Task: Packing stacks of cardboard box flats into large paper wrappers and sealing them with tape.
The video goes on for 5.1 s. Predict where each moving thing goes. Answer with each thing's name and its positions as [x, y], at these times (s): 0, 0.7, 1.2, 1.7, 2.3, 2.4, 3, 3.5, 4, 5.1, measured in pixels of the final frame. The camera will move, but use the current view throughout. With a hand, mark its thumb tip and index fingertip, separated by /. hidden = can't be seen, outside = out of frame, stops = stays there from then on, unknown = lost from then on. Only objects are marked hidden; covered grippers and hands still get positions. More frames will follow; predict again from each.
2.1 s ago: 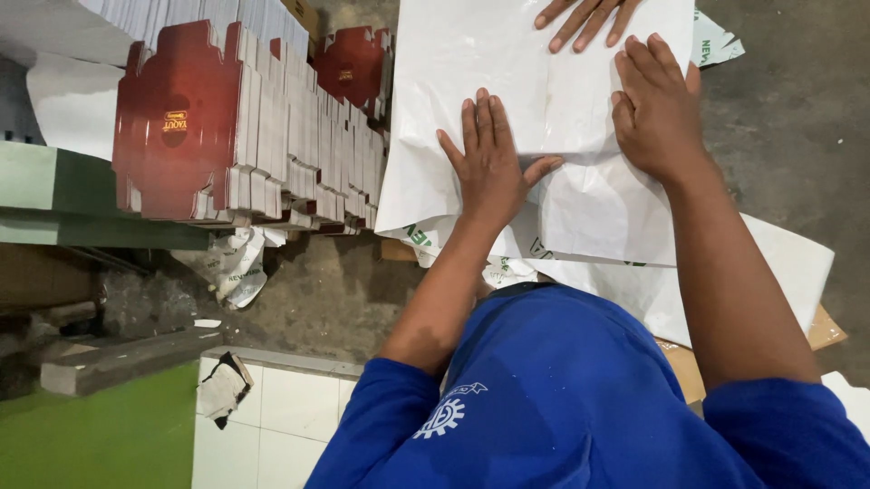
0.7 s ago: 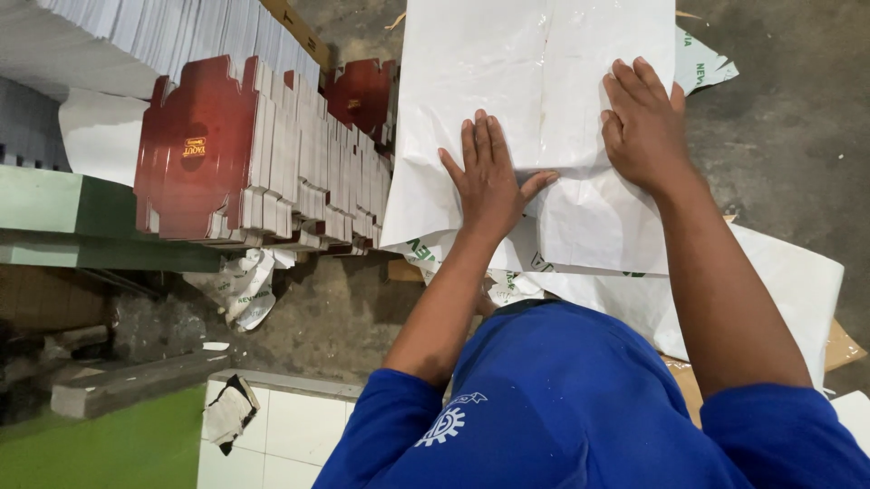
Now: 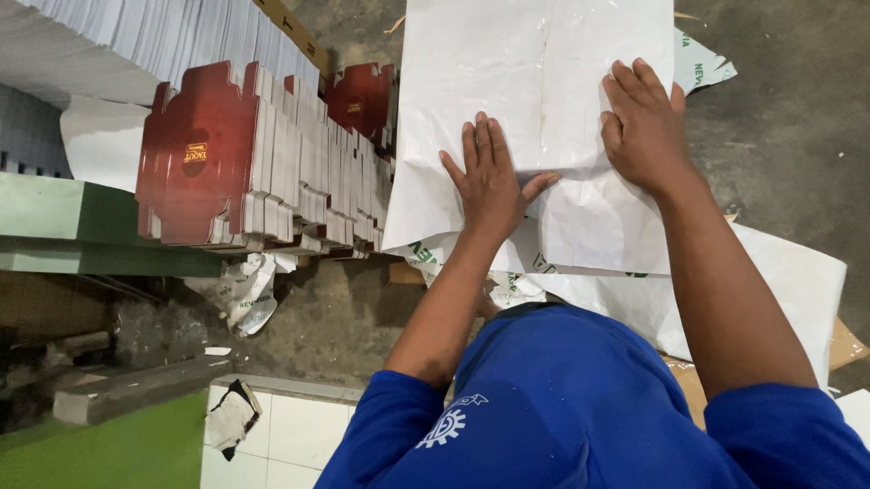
large white paper wrapper: [541, 114] [545, 99] [536, 109] [532, 113] [532, 117] [532, 118] [538, 136] [516, 173] [549, 166] [537, 180]
left hand: [558, 180]/[489, 124] [553, 190]/[489, 132] [550, 186]/[485, 132] [548, 185]/[483, 130] [549, 185]/[484, 129] [549, 186]/[485, 130] [550, 187]/[495, 136] [495, 251]/[483, 235] [449, 219]/[460, 216] [435, 226]/[427, 223]
right hand: [609, 117]/[607, 81] [639, 190]/[639, 145] unknown

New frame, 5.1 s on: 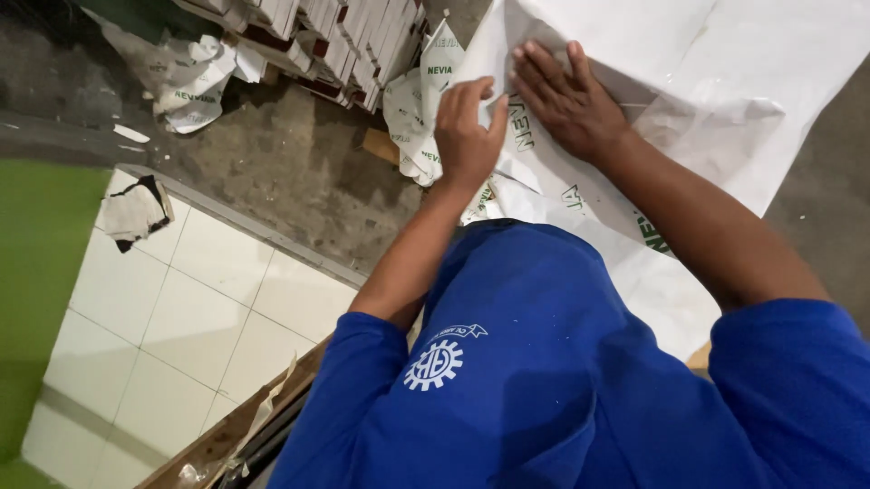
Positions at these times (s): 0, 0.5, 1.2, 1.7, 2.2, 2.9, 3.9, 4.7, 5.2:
large white paper wrapper: [652, 88] [620, 89] [706, 82] [704, 77] [675, 60] [674, 66] [655, 81] [635, 77] [658, 77]
left hand: [502, 97]/[493, 88] [509, 130]/[581, 121] [685, 143]/[681, 150] [688, 182]/[698, 165] [670, 146]/[675, 119] [677, 157]/[679, 133] [659, 152]/[667, 120] [627, 139]/[671, 107] [629, 136]/[661, 119]
right hand: [536, 103]/[516, 63] [855, 135]/[867, 56] [716, 154]/[805, 156] [692, 210]/[740, 183] [764, 187]/[729, 176] [733, 170]/[716, 192] [741, 186]/[731, 206] [723, 168]/[692, 175] [733, 201]/[699, 206]

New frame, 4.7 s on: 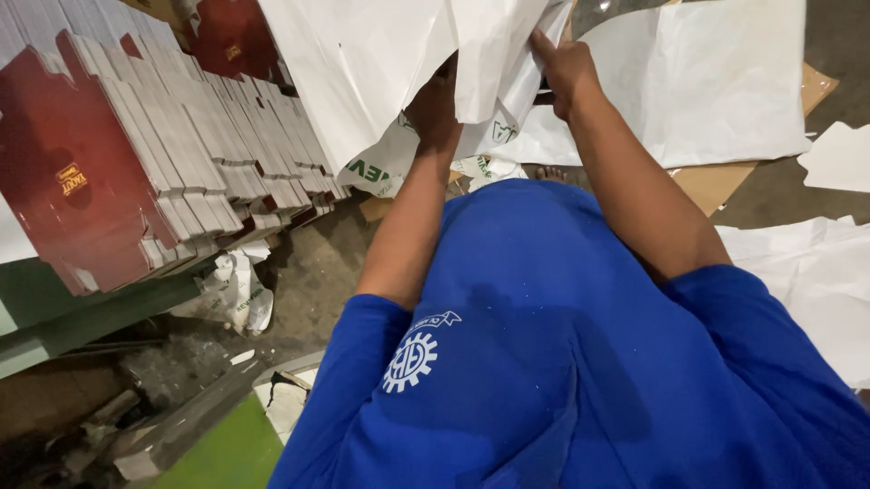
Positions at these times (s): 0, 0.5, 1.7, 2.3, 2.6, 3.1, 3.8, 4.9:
large white paper wrapper: [408, 54] [417, 40] [405, 31] [392, 39] [398, 40] [425, 23] outside [395, 39]
left hand: [459, 87]/[452, 41] [453, 87]/[457, 55] [473, 95]/[467, 69] [495, 114]/[477, 115] [488, 119]/[481, 90] [489, 58]/[481, 53] [587, 47]/[611, 36] [402, 82]/[416, 61]
right hand: [530, 35]/[527, 56] [563, 46]/[550, 75] outside outside outside [519, 94]/[504, 151] [449, 151]/[451, 176] [499, 153]/[496, 161]

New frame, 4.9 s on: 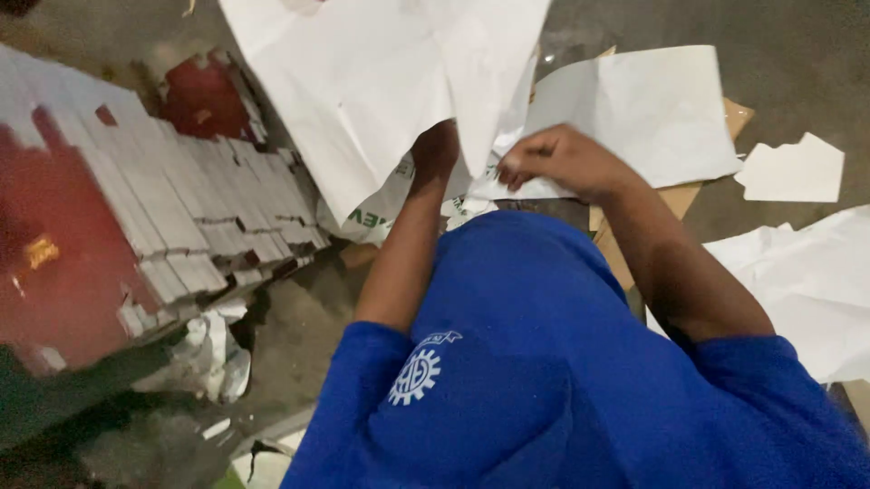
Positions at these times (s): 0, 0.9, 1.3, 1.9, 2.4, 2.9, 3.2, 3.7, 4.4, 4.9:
large white paper wrapper: [394, 75] [401, 109] [400, 109] [441, 81] [440, 80] [437, 77] [442, 73] stops
left hand: [401, 113]/[412, 95] [331, 192]/[272, 203] [323, 204]/[319, 196] [401, 114]/[391, 115] [409, 146]/[402, 114] [421, 156]/[405, 125] [360, 138]/[374, 162] [396, 129]/[398, 138] [405, 165]/[422, 169] [388, 156]/[397, 168]
right hand: [505, 166]/[500, 176] [433, 112]/[426, 101] [427, 106]/[427, 91] [424, 118]/[425, 92] [414, 121]/[428, 89] [424, 95]/[438, 88] [430, 93]/[441, 90] [442, 82]/[446, 89] [441, 88]/[449, 89] [447, 86]/[454, 88]

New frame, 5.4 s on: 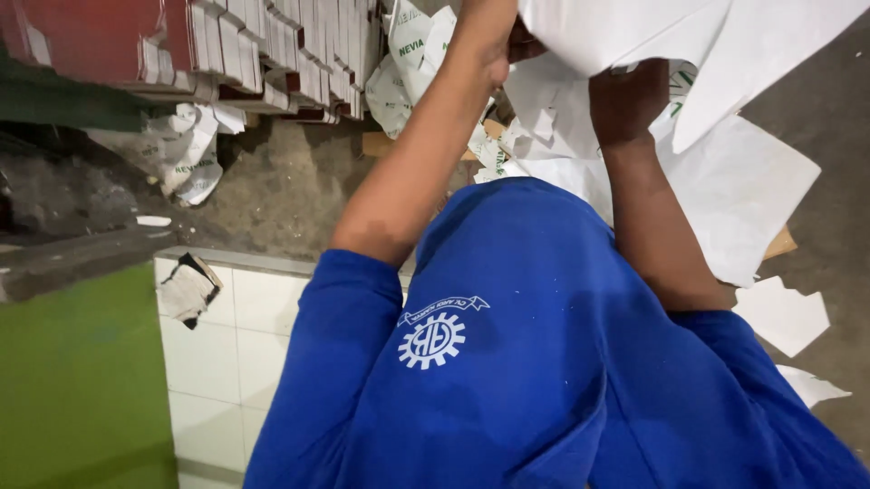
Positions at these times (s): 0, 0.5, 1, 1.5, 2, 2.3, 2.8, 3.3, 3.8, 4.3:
large white paper wrapper: [659, 34] [647, 34] [645, 32] [633, 33] [630, 52] [634, 54] [632, 51] [630, 42] [619, 37] outside
left hand: outside outside outside [539, 28]/[545, 13] [527, 38]/[530, 21] [554, 58]/[549, 31] [553, 71]/[547, 68] [518, 51]/[526, 51] [544, 66]/[524, 95] [674, 74]/outside
right hand: [611, 45]/[630, 45] [600, 64]/[620, 31] [843, 13]/[762, 23] [734, 56]/[729, 54] [751, 83]/[754, 64] [723, 77]/[735, 49] [701, 95]/[731, 44] [698, 83]/[708, 64] [688, 75]/[681, 73] [666, 77]/[657, 74]

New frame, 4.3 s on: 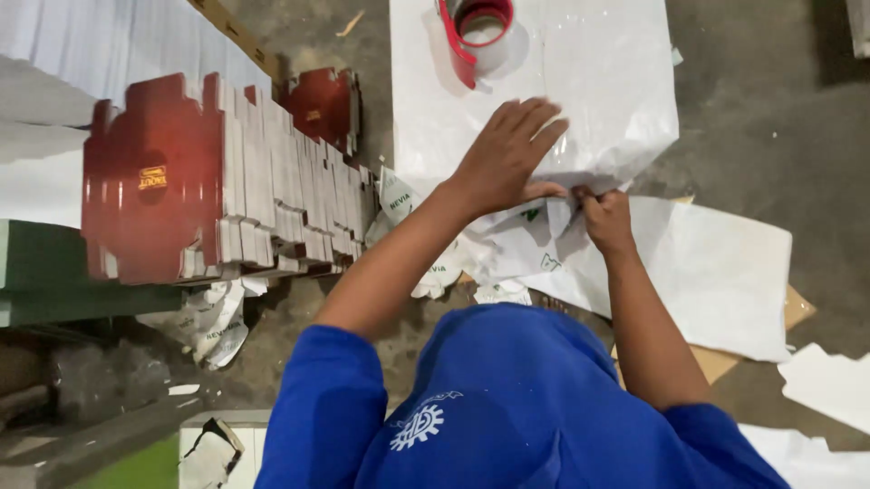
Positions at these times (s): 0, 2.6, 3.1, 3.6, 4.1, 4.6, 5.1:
large white paper wrapper: [537, 88] [542, 168] [547, 162] [546, 159] [548, 154] [556, 118] [545, 63]
left hand: [560, 198]/[556, 121] [512, 194]/[529, 154] [526, 231]/[541, 137] unknown
right hand: [581, 192]/[574, 191] [574, 185]/[566, 199] [572, 186]/[564, 195] [586, 207]/[597, 200] [605, 184]/[615, 185] [593, 185]/[601, 148] [591, 180]/[589, 153]

